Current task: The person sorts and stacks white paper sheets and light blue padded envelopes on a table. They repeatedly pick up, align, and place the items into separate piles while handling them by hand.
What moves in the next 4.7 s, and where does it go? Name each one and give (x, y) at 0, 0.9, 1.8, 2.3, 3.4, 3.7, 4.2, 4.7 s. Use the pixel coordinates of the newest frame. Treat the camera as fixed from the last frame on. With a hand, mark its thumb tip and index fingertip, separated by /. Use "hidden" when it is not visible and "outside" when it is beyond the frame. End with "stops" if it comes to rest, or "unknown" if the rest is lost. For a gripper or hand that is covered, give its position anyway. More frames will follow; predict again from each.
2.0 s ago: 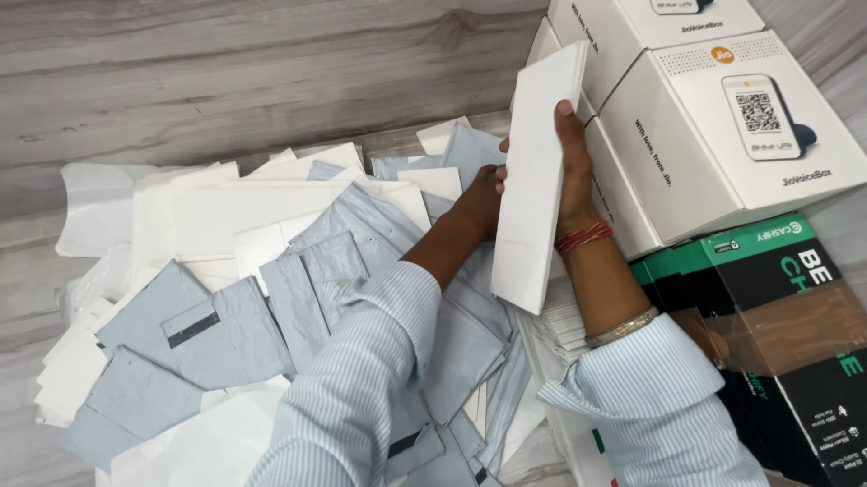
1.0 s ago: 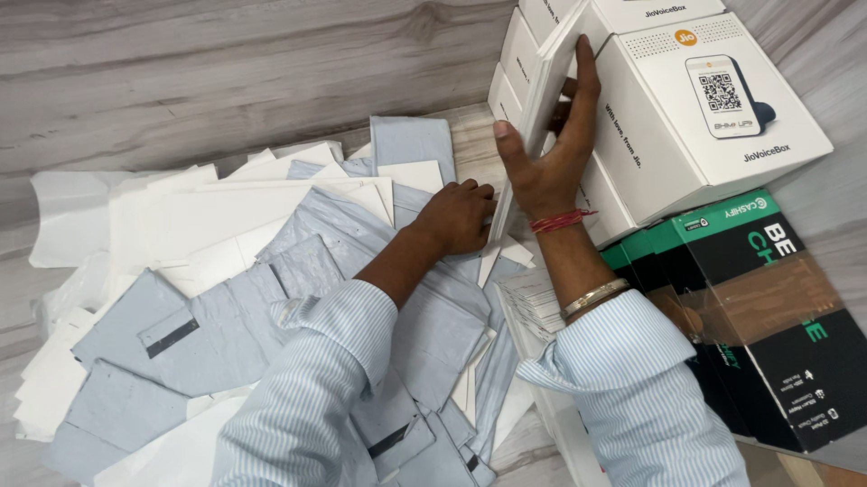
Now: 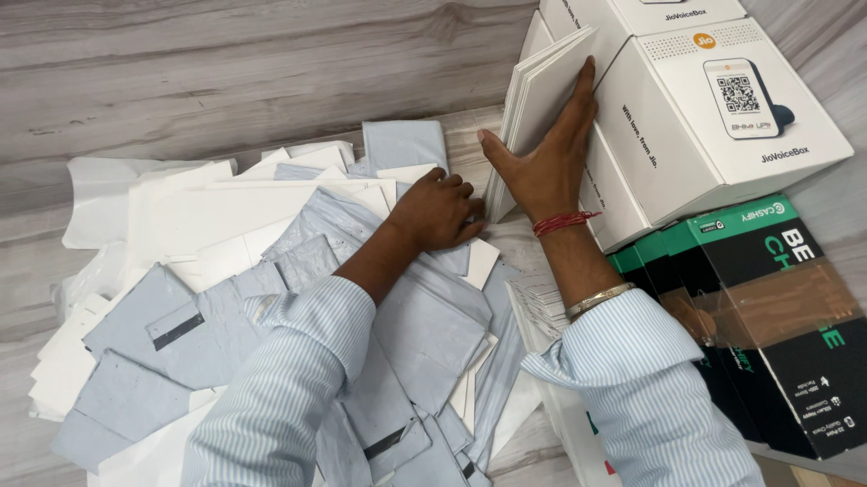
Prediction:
stack of long white sheets: (538, 115) (516, 161) (511, 161) (505, 175) (507, 167) stops
thin bunch of long white sheets: (275, 210) (275, 210) (275, 210) (275, 210) (275, 210) (275, 210) (308, 232) (347, 178)
left hand: (482, 224)/(472, 209) (465, 175)/(469, 160) (495, 140)/(472, 136) (489, 163)/(477, 130) (533, 239)/(514, 196) (398, 193)/(367, 162) (373, 227)/(359, 197) (415, 158)/(421, 144)
right hand: (482, 136)/(593, 62) (471, 166)/(548, 98) (477, 190)/(528, 144) (489, 185)/(529, 157) (507, 154)/(520, 148) (459, 198)/(467, 176) (454, 206)/(458, 184) (469, 197)/(457, 159)

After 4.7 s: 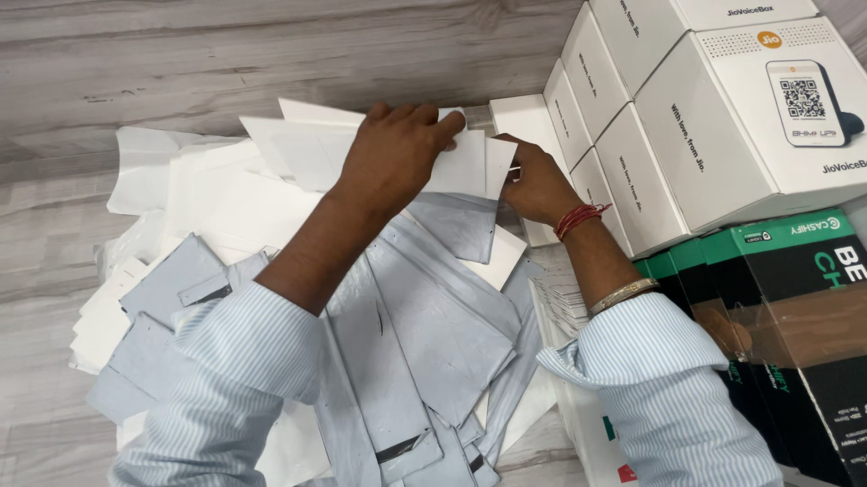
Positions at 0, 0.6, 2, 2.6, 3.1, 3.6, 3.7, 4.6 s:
thin bunch of long white sheets: (379, 156) (395, 180) (522, 168) (530, 167) (537, 168) stops
stack of white paper bags with QR code: (585, 386) (585, 386) (585, 386) (585, 386) (585, 386) (608, 384) (609, 389) (627, 390)
left hand: (445, 142)/(452, 129) (387, 149)/(349, 113) (503, 155)/(490, 149) (544, 202)/(520, 171) (552, 245)/(542, 193) (533, 317)/(546, 269) (535, 321)/(547, 267) (533, 326)/(529, 300)
right hand: (495, 187)/(486, 148) (472, 193)/(485, 178) (496, 192)/(561, 160) (570, 129)/(564, 119) (566, 119)/(561, 114) (570, 340)/(568, 248) (574, 360)/(565, 268) (648, 334)/(600, 285)

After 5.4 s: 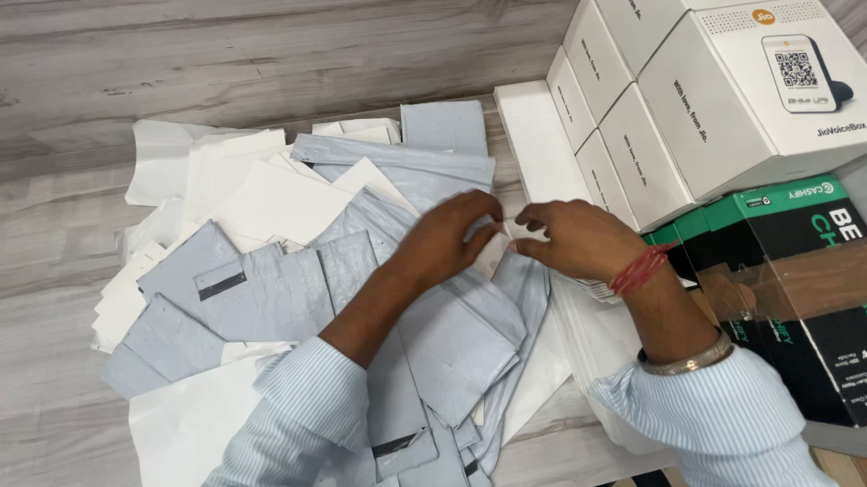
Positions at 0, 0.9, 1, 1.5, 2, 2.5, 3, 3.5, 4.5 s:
bundle of long white sheets: (264, 200) (264, 200) (264, 200) (247, 195) (186, 123) (236, 59) (384, 167) (379, 173) (396, 167)
left hand: (496, 229)/(497, 216) (379, 166)/(355, 144) (371, 161)/(345, 132) (312, 241)/(249, 179) (264, 150)/(222, 57) (314, 87)/outside (436, 205)/(436, 112) (296, 129)/(269, 112) (376, 213)/(364, 138)
right hand: (515, 249)/(523, 217) (419, 186)/(427, 152) (418, 185)/(425, 151) (409, 202)/(412, 157) (420, 187)/(413, 156) (425, 140)/(422, 148) (451, 97)/(446, 108) (430, 174)/(442, 144) (414, 217)/(424, 137)

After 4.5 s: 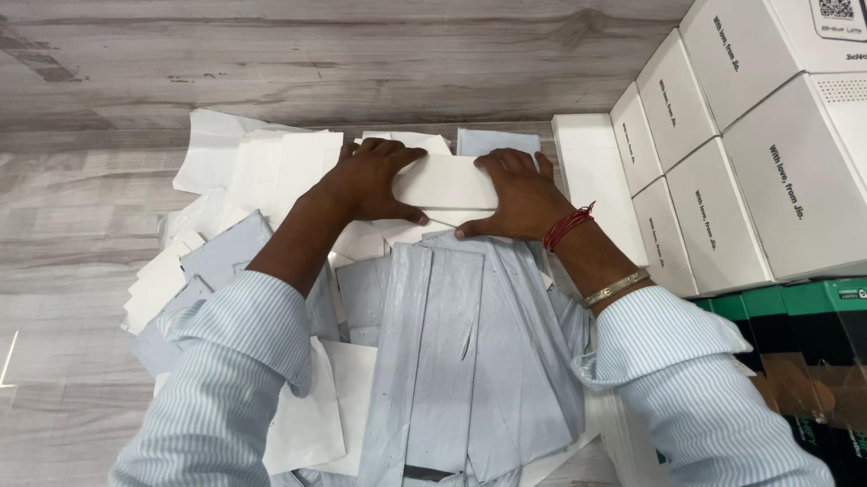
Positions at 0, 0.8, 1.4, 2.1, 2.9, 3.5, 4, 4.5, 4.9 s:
bundle of long white sheets: (447, 187) (473, 181) (453, 139) (495, 121) (485, 174) (487, 172) (501, 201) (517, 211) (494, 194)
few long white sheets: hidden hidden hidden (353, 192) (353, 192) (346, 171) (427, 159) (429, 171) (474, 186)
light blue padded envelope with black strip: hidden (426, 210) (426, 210) (425, 202) (480, 229) stops
left hand: (420, 231)/(419, 153) (453, 198)/(418, 194) (402, 77)/(404, 88) (445, 251)/(416, 157) (380, 178)/(307, 146) (401, 177)/(322, 125) (471, 189)/(489, 96) (438, 189)/(474, 157) (483, 234)/(489, 181)
right hand: (458, 241)/(481, 160) (463, 216)/(501, 169) (430, 226)/(493, 115) (490, 184)/(543, 71) (490, 225)/(511, 137) (489, 224)/(510, 137) (475, 233)/(498, 158) (540, 182)/(548, 125) (490, 172)/(507, 158)

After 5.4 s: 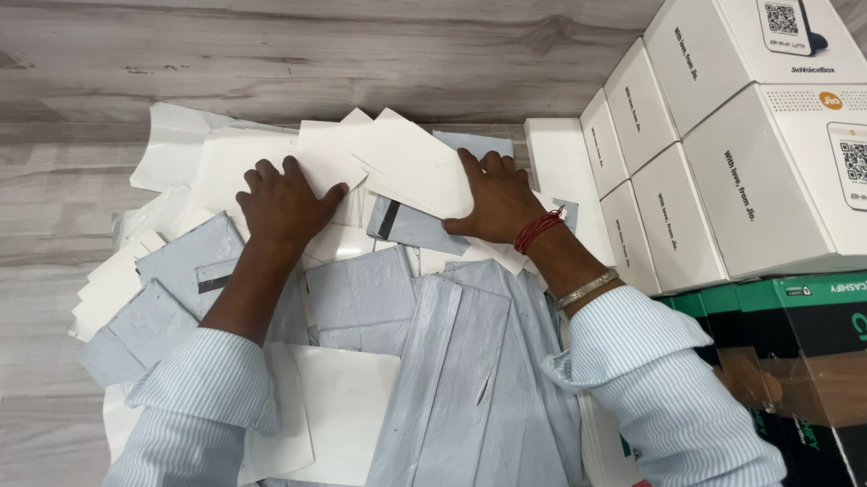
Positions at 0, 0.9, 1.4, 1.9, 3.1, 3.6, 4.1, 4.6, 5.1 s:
bundle of long white sheets: (450, 187) (454, 189) (478, 217) (439, 195) (460, 207) (451, 201) (439, 191) (443, 188) (433, 193)
long white sheet: (291, 189) (329, 94) (402, 201) (411, 191) hidden hidden hidden hidden hidden
long white sheet: hidden (330, 189) (330, 189) (318, 190) (432, 214) (433, 193) hidden hidden hidden
left hand: (346, 195)/(287, 174) (303, 77)/(299, 80) (405, 171)/(405, 148) (355, 155)/(325, 124) (463, 238)/(460, 154) (414, 213)/(463, 194) (400, 206)/(369, 154) (387, 180)/(322, 130) (389, 189)/(290, 120)
right hand: (443, 236)/(462, 152) (451, 238)/(468, 157) (492, 188)/(496, 130) (442, 257)/(460, 167) (489, 158)/(497, 148) (466, 192)/(500, 179) (440, 242)/(476, 168) (462, 230)/(474, 162) (479, 228)/(459, 185)

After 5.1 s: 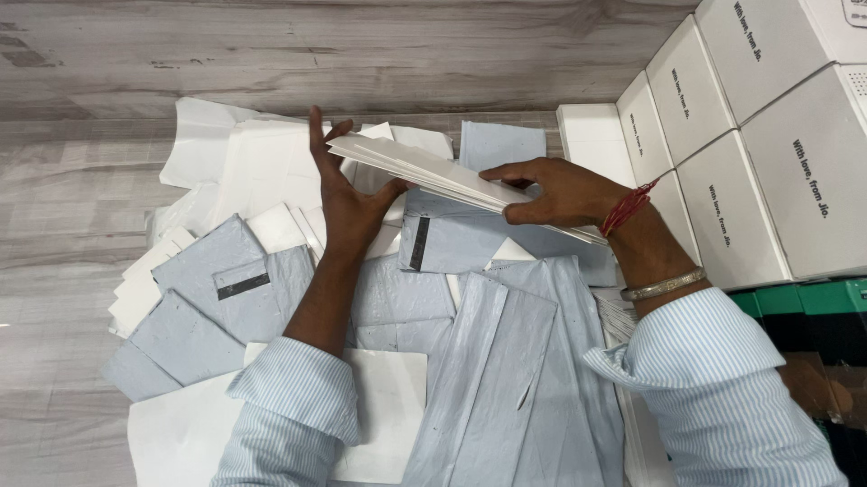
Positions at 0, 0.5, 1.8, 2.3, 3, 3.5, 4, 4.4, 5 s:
bundle of long white sheets: (461, 185) (460, 191) (466, 187) (477, 187) (454, 171) (455, 168) (452, 163) (467, 149) (586, 134)
left hand: (414, 181)/(314, 111) (398, 183)/(365, 147) (338, 167)/(335, 153) (390, 175)/(375, 152) (391, 173)/(364, 147) (385, 185)/(365, 153) (390, 169)/(367, 149) (407, 135)/(362, 105) (563, 223)/(555, 188)
right hand: (508, 221)/(486, 176) (483, 261)/(491, 183) (466, 200)/(445, 160) (451, 198)/(460, 162) (556, 109)/(558, 158) (530, 127)/(562, 135) (521, 173)/(556, 115) (467, 187)/(464, 100) (553, 181)/(616, 80)

